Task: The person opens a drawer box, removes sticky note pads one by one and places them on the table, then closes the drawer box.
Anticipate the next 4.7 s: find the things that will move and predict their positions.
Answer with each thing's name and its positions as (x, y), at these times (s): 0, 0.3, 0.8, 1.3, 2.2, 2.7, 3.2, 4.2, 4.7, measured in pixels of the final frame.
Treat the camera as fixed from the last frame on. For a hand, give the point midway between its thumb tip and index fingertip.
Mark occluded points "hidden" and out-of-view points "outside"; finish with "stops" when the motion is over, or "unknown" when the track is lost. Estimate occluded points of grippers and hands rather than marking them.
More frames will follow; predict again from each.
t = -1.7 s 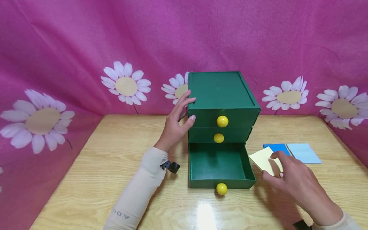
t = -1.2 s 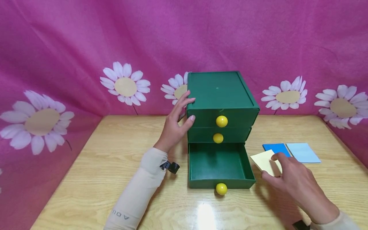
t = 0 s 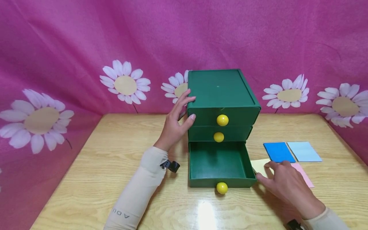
right hand: (261, 169) (261, 170) (261, 172) (261, 173) (261, 177) (261, 178) (261, 181) (262, 180) (262, 171)

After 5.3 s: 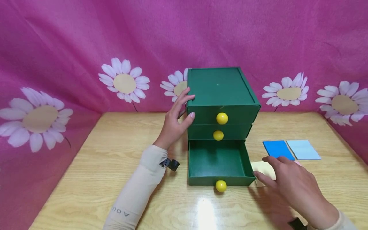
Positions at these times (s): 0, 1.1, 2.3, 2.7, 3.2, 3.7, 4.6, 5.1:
right hand: (258, 166) (232, 174) (218, 191) (217, 191) (218, 189) (219, 190) (219, 188) (218, 185)

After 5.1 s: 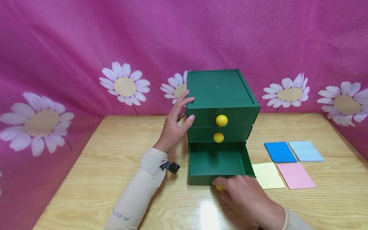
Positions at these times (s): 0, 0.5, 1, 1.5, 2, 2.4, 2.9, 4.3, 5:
green drawer with yellow knob: (220, 164) (220, 161) (219, 158) (219, 156) (219, 153) (218, 151) (218, 149) stops
right hand: (219, 188) (216, 180) (215, 176) (215, 173) (214, 168) (213, 163) (214, 159) (213, 152) (212, 152)

